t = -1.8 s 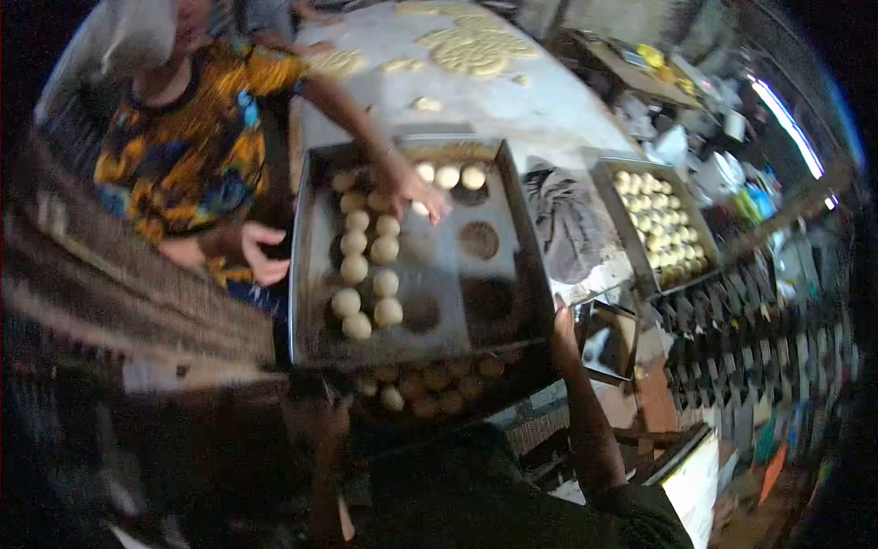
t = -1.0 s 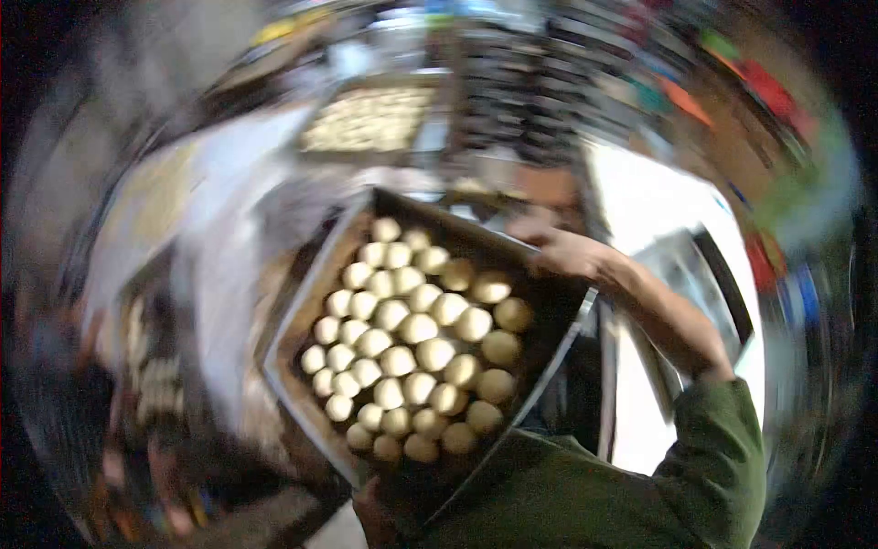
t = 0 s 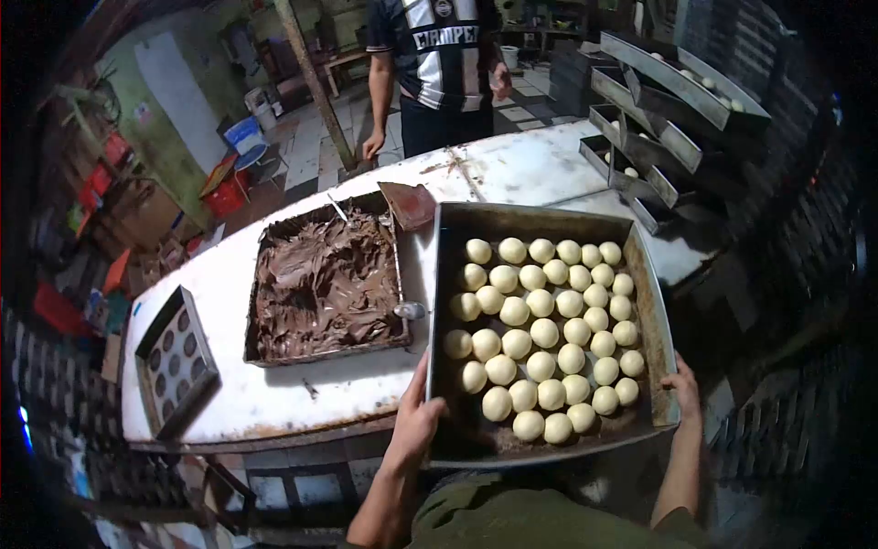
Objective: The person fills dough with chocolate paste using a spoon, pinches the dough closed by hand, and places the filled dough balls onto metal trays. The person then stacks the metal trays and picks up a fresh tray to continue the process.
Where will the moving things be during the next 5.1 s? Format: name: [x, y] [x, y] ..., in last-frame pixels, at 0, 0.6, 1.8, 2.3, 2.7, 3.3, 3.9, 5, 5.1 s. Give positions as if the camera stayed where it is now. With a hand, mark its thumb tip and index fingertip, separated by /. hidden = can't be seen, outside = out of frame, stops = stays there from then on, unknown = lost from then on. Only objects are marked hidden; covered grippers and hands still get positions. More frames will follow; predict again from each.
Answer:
metal tray of dough balls: [546, 334] [323, 441] stops
metal tray of dough balls: hidden hidden outside outside outside [303, 392] [386, 378] [347, 364] [347, 364]
left hand: [442, 404]/[430, 348] [421, 403]/[412, 366] outside outside outside [243, 524]/[246, 519] [282, 451]/[284, 407] [252, 458]/[252, 446] [308, 494]/[307, 482]
right hand: [667, 377]/[666, 347] [631, 330]/[612, 341] [154, 501]/[156, 505] [153, 516]/[159, 526] outside [295, 473]/[291, 473] [391, 478]/[386, 472] [411, 541]/[402, 531] [368, 495]/[371, 487]

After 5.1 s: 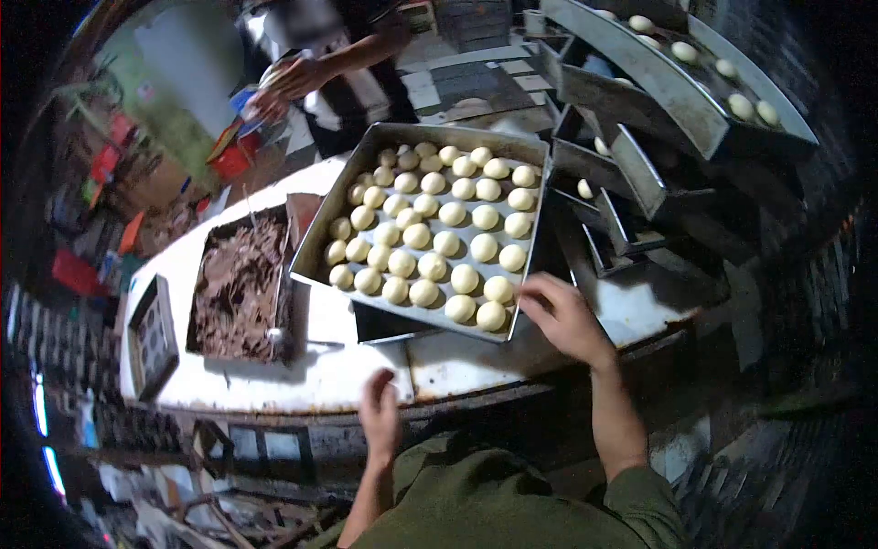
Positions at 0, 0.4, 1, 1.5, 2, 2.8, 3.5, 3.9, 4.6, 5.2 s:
metal tray with nine round marks: [151, 336] [151, 336] [151, 336] [151, 336] [151, 336] [151, 336] hidden hidden [165, 351] [140, 365]
metal spoon: [298, 339] [298, 339] [298, 339] [298, 339] [291, 333] [254, 314] [298, 347] stops
pale dough ball: [512, 258] [501, 256] [442, 502] [428, 525] [307, 466] [203, 392] [212, 444] [197, 460] [205, 471] [269, 477]
left hand: [390, 383]/[386, 367] [394, 435]/[396, 419] [459, 481]/[471, 473] [403, 506]/[434, 503] [315, 464]/[312, 441] [208, 396]/[214, 382] [210, 448]/[212, 424] [209, 456]/[207, 439] [208, 466]/[211, 460] [256, 460]/[258, 453]
right hand: [525, 296]/[523, 289] [492, 251]/[494, 241] [425, 509]/[437, 494] [474, 475]/[456, 465] [296, 341]/[291, 320] [242, 307]/[245, 305] [278, 355]/[260, 340] [191, 458]/[187, 450] [168, 334]/[177, 323] [146, 373]/[141, 344]

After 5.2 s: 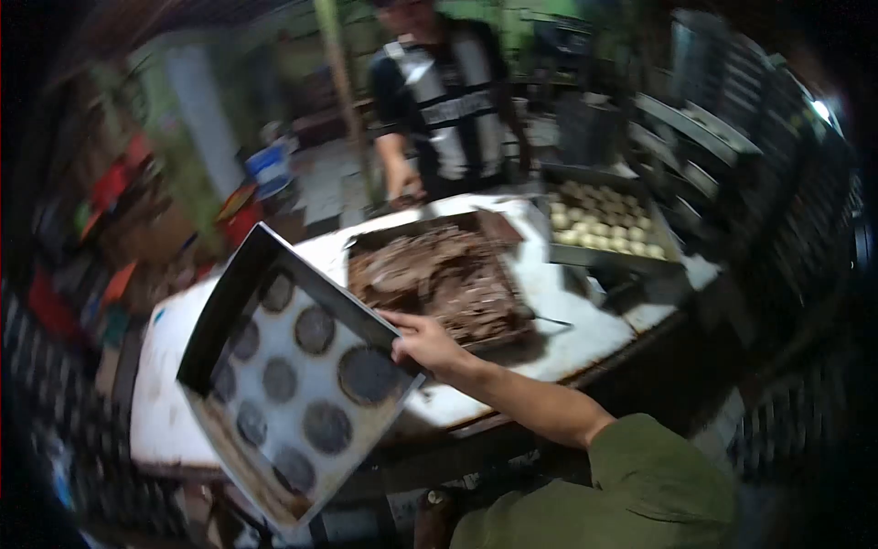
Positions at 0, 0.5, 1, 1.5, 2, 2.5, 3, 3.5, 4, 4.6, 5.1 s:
metal tray with nine round marks: [295, 373] [673, 216] [722, 103] [705, 121] stops
pale dough ball: [510, 486] [596, 432] [686, 344] [710, 279] [729, 270] [769, 266] [791, 435] [749, 425] [677, 365] [669, 323] [685, 287]
left hand: [445, 497]/[434, 492] [609, 429]/[597, 422] [694, 346]/[688, 334] [717, 283]/[709, 272] [735, 270]/[723, 264] [776, 265]/[763, 257] [793, 432]/[787, 432] [749, 424]/[737, 425] [679, 359]/[657, 348] [666, 324]/[660, 316] [699, 268]/[700, 252]
right hand: [396, 350]/[375, 310] [771, 337]/[765, 331] [787, 132]/[785, 132] [786, 132]/[788, 127] [762, 153]/[762, 142] [770, 275]/[771, 261] [793, 433]/[794, 428] [753, 421]/[754, 416] [683, 361]/[683, 356] [680, 326]/[680, 315] [719, 271]/[719, 273]

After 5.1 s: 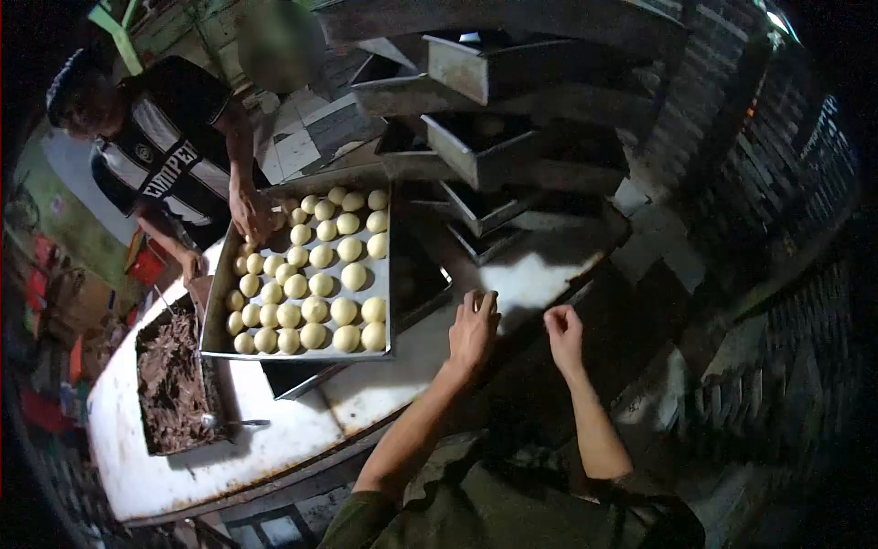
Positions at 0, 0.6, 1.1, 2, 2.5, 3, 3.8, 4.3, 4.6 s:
pale dough ball: [406, 389] [505, 288] [553, 251] hidden hidden hidden hidden hidden hidden
pale dough ball: hidden hidden hidden hidden [337, 345] [289, 346] [217, 495] [188, 479] [190, 497]
left hand: [488, 314]/[493, 285] [446, 377]/[436, 363] [439, 281]/[426, 259] [459, 351]/[440, 330] [405, 430]/[383, 419] outside/[293, 540] [208, 498]/[204, 479] [174, 488]/[174, 468] [173, 498]/[176, 486]
right hand: [547, 310]/[548, 312] [485, 294]/[493, 290] [565, 260]/[525, 257] [620, 7]/outside [502, 80]/[459, 70] [275, 350]/[277, 344] [219, 425]/[212, 413] [167, 399]/[163, 394] [177, 391]/[175, 386]

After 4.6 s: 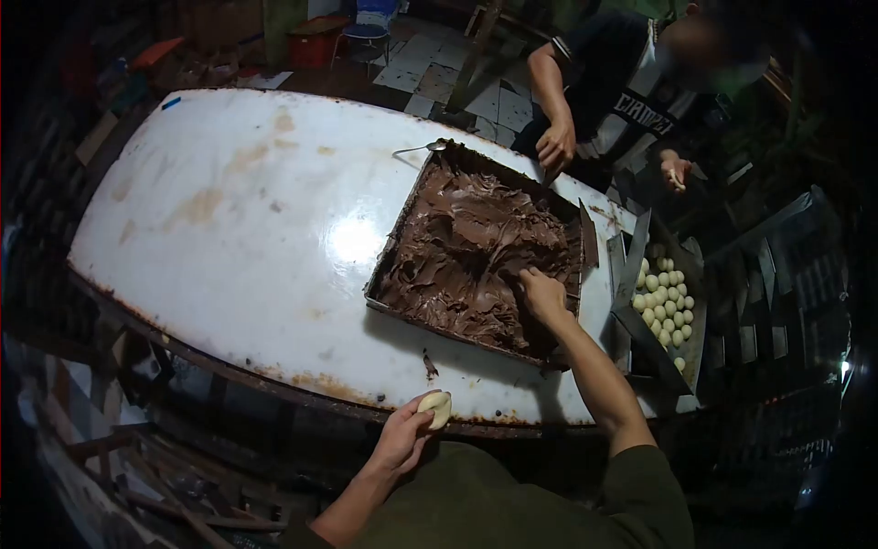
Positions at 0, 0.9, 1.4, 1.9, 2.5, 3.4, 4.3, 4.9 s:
metal spoon: hidden [585, 352] [568, 356] [571, 374] stops
pale dough ball: [434, 409] [562, 371] [537, 465] [557, 520] [645, 495] hidden hidden [823, 381]
left hand: [434, 411]/[440, 391] [552, 370]/[572, 350] [545, 482]/[527, 445] [558, 514]/[539, 491] [648, 490]/[644, 482] [690, 404]/[696, 396] [678, 405]/[683, 395] [683, 400]/[686, 391]
right hand: [529, 280]/[527, 272] [610, 352]/[603, 344] [575, 375]/[579, 358] [570, 525]/[567, 518] [653, 501]/[654, 493] [696, 399]/[697, 397] [681, 402]/[681, 398] [811, 393]/[818, 381]

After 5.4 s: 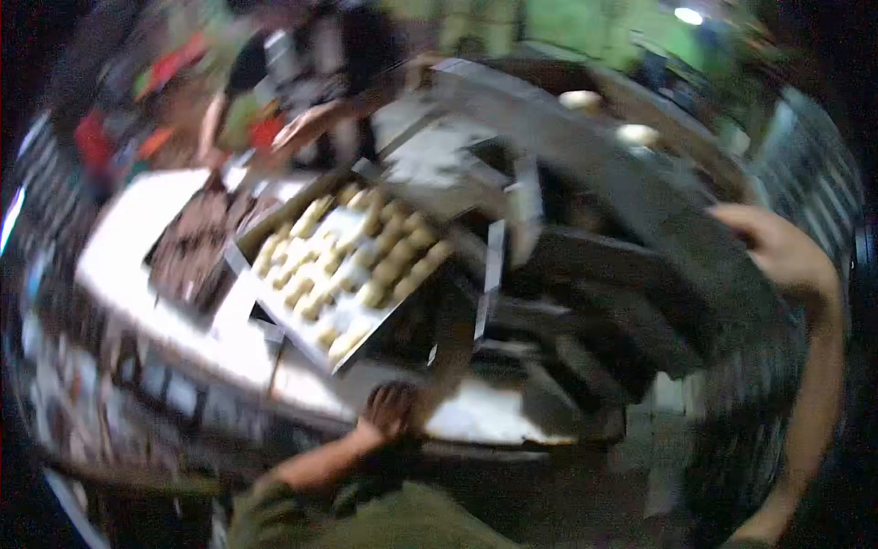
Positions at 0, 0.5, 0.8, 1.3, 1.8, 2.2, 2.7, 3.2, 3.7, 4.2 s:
metal spoon: [201, 310] [201, 310] [201, 310] [201, 310] [201, 310] [170, 270] [159, 278] [203, 306] stops
pale dough ball: hidden hidden [312, 299] [198, 309] [169, 341] [160, 316] [135, 264] [147, 293] [148, 340] [153, 396]
left hand: [410, 413]/[412, 392] [385, 464]/[386, 449] [216, 481]/[220, 469] [162, 374]/[181, 369] [160, 333]/[175, 331] [154, 322]/[168, 301] [129, 267]/[142, 257] [140, 290]/[155, 278] [147, 340]/[159, 327] [152, 391]/[164, 384]
right hand: [722, 248]/[704, 212] [291, 303]/[296, 292] [306, 309]/[311, 302] [200, 324]/[198, 325] [189, 305]/[195, 294] [163, 269]/[163, 267] [156, 281]/[148, 267] [199, 317]/[190, 297] [148, 347]/[142, 335] [154, 408]/[150, 396]

